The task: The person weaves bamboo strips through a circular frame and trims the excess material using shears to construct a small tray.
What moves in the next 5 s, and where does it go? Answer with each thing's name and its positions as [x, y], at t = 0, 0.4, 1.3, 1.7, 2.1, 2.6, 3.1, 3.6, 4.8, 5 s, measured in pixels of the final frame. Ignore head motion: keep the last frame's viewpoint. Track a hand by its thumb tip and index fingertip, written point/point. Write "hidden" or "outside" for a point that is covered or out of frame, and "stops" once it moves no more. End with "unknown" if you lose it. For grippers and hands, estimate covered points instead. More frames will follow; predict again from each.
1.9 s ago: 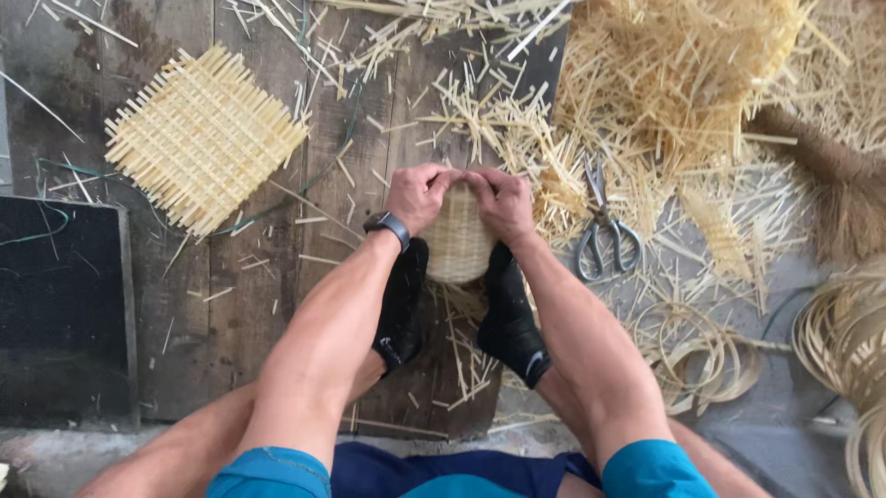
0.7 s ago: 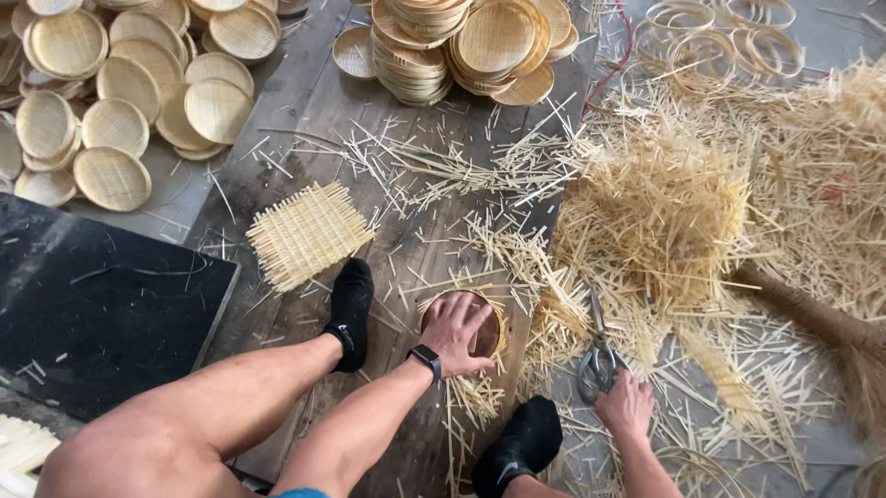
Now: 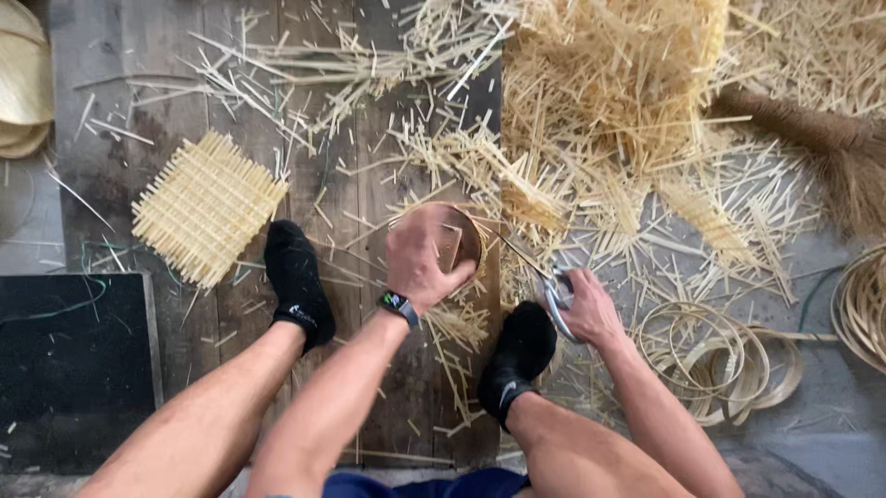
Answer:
metal shears: [543, 281] [549, 270] [529, 259] [527, 253] [530, 255] [537, 249] [526, 238] [521, 234] [539, 234] [520, 232]
left hand: [468, 272]/[451, 217] [463, 270]/[457, 215] [472, 276]/[474, 232] [472, 281]/[482, 244] [475, 275]/[482, 242] [479, 270]/[452, 217] [469, 274]/[460, 209] [468, 273]/[465, 216] [467, 267]/[449, 204] [458, 270]/[464, 211]
right hand: [538, 298]/[563, 276] [518, 273]/[525, 283] [540, 265]/[558, 258] [541, 264]/[554, 249] [543, 266]/[561, 260] [543, 257]/[565, 247] [537, 256]/[560, 236] [528, 253]/[554, 235] [542, 247]/[565, 244] [526, 250]/[553, 230]

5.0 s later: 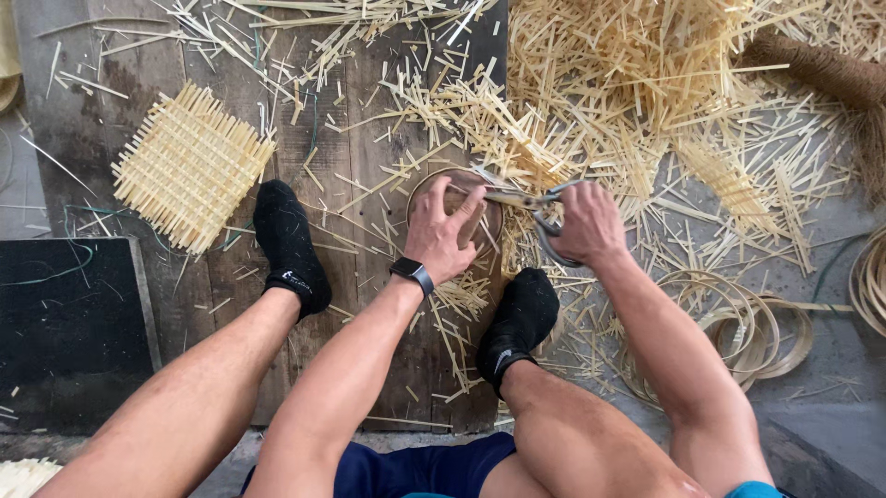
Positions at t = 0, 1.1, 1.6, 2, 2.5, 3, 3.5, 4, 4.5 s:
metal shears: [537, 206] [586, 189] [592, 204] stops
round woven bamboo tray: [454, 213] [459, 219] [465, 223] [464, 220] [465, 224] [462, 206] [481, 178] [483, 184] [439, 198]
round wooden mold with block handle: [455, 213] [459, 223] [465, 226] [464, 218] [467, 221] [463, 201] [493, 207] [494, 206] [506, 215]
left hand: [468, 242]/[477, 180] [449, 171]/[446, 180] [442, 177]/[436, 179] [424, 217]/[419, 214] [442, 247]/[443, 243] [449, 237]/[438, 216] [441, 224]/[446, 175] [497, 202]/[482, 159] [431, 152]/[431, 154]
right hand: [542, 221]/[572, 200] [543, 227]/[559, 203] [505, 226]/[502, 228] [505, 227]/[504, 234] [496, 246]/[493, 250] [495, 232]/[490, 236] [506, 219]/[495, 202] [495, 218]/[504, 190] [533, 229]/[524, 197]

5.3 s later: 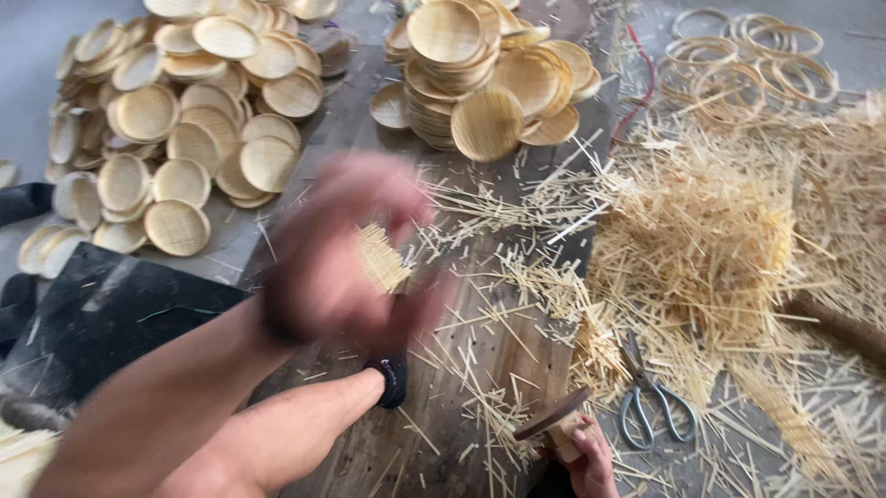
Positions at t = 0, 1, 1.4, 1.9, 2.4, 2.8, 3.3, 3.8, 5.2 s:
round woven bamboo tray: [487, 123] [487, 123] [487, 123] [487, 123] [472, 165] [449, 102] hidden hidden hidden
round wooden mold with block handle: [556, 421] [553, 413] [545, 406] [535, 462] [512, 490] [521, 459] [508, 377] [492, 368] [492, 368]
square woven bamboo mat: [379, 257] [379, 257] [379, 257] [379, 257] [379, 257] [379, 257] [379, 257] [379, 257] [333, 272]
left hand: [436, 186]/[418, 138] [279, 164]/[266, 123] [257, 146]/[240, 113] [434, 197]/[425, 169] [439, 154]/[439, 149] [436, 107]/[440, 124] [484, 359]/[489, 364] [465, 125]/[467, 152] [341, 327]/[326, 303]
right hand: [583, 434]/[574, 411] [577, 416]/[564, 404] [565, 420]/[570, 399] [566, 488]/[557, 462] outside/[531, 474] [542, 483]/[537, 450] [557, 382]/[541, 377] [538, 449]/[535, 439] [533, 439]/[534, 428]

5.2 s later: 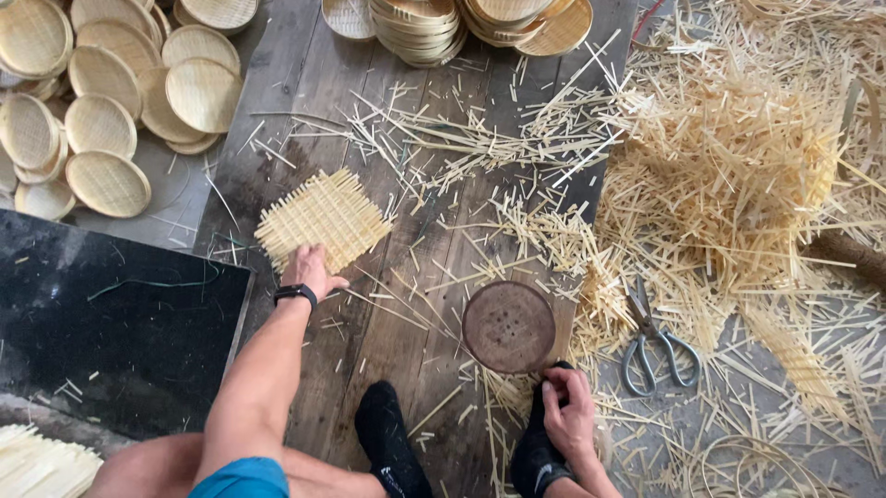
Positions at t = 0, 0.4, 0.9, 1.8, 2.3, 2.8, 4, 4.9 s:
square woven bamboo mat: [323, 221] [330, 228] [338, 239] [296, 205] [519, 334] [516, 326] [509, 310] [498, 329]
left hand: [340, 279]/[321, 254] [333, 262]/[305, 251] [270, 240]/[268, 248] [253, 213]/[245, 216] [469, 317]/[468, 307] [472, 318]/[464, 305] [494, 357]/[492, 356] [619, 392]/[635, 360]
right hand: [548, 385]/[549, 374] [548, 380]/[551, 371] [550, 379]/[553, 371] [550, 374]/[553, 366] [572, 348]/[567, 340] [558, 341]/[564, 335] [625, 383]/[636, 378] [711, 448]/[708, 436]

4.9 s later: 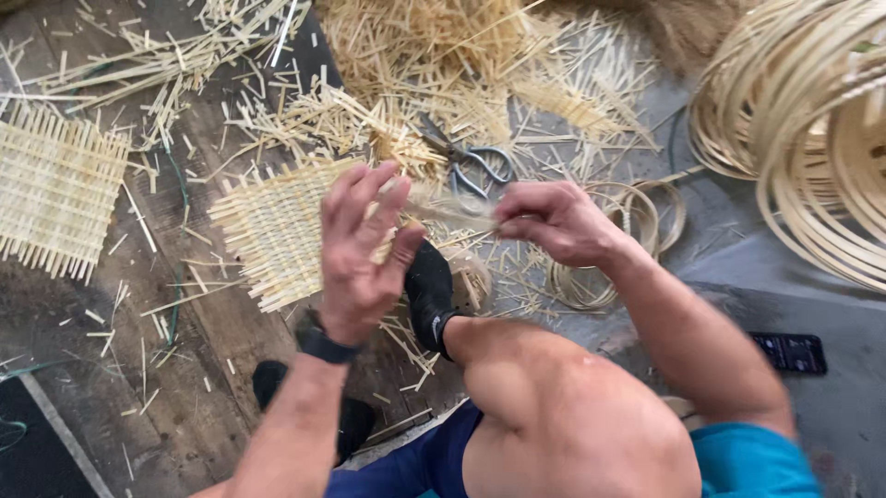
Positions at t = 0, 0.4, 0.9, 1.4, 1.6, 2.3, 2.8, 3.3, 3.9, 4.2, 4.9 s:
thin bamboo hoop: [443, 210] [360, 298] [329, 307] [291, 264] [300, 269] [297, 235] [321, 249] [326, 244] [328, 244] [309, 245] [312, 241]
left hand: [414, 235]/[406, 198] [247, 242]/[280, 248] [175, 238]/[253, 274] [197, 240]/[220, 248] [223, 238]/[229, 265] [226, 248]/[229, 248] [277, 265]/[271, 264] [282, 259]/[272, 255] [281, 260]/[271, 258] [276, 216]/[267, 210] [282, 207]/[287, 202]
right hand: [512, 222]/[507, 214] [295, 235]/[287, 221] [246, 273]/[241, 257] [324, 183]/[324, 214] [317, 194]/[350, 218] [342, 209]/[346, 206] [365, 228]/[371, 219] [367, 223]/[373, 213] [373, 221]/[377, 217] [318, 298]/[301, 224] [310, 305]/[282, 260]

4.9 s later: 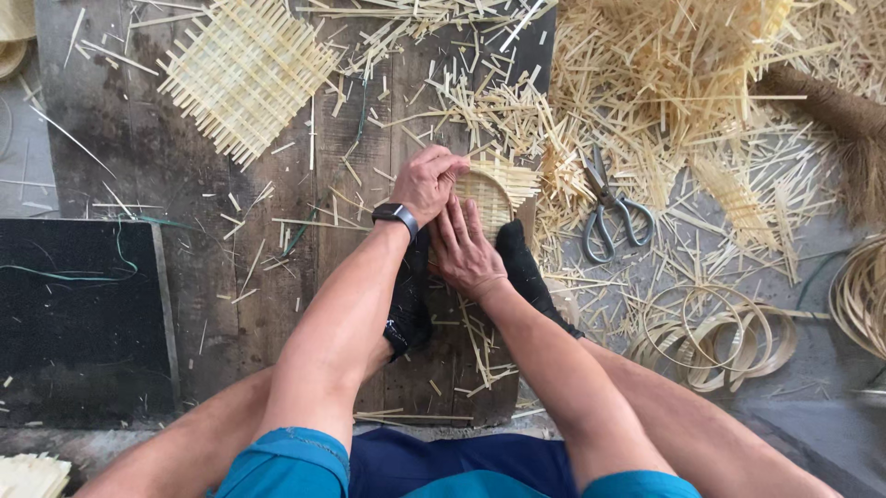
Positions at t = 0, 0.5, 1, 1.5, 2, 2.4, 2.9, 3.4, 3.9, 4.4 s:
metal shears: [611, 210] [611, 210] [611, 210] [630, 220] [617, 242] [625, 249] [584, 265] [573, 235] [586, 222] [570, 221]
round wooden mold with block handle: hidden hidden hidden [461, 207] [481, 201] [491, 208] [488, 207] [496, 218] stops
square woven bamboo mat: [478, 196] [471, 222] [469, 219] [488, 214] [495, 207] [497, 211] [491, 209] [494, 218] stops
thin bamboo hoop: [468, 210] [471, 217] [468, 219] [465, 209] [481, 203] [491, 209] [488, 209] [494, 218] stops
left hand: [462, 165]/[466, 162] [466, 164]/[468, 162] [482, 175]/[474, 157] [470, 259]/[474, 243] [496, 224]/[494, 179] [503, 241]/[518, 195] [499, 249]/[513, 204] [513, 252]/[522, 212] [510, 254]/[519, 224] [516, 245]/[479, 187]
right hand: [430, 264]/[432, 214] [480, 169]/[480, 164] [591, 153]/[582, 140] [629, 258]/[650, 239] [613, 270]/[620, 251] [593, 262]/[592, 269] [564, 268]/[581, 284] [590, 243]/[597, 237] [590, 235]/[610, 227] [570, 234]/[598, 223]

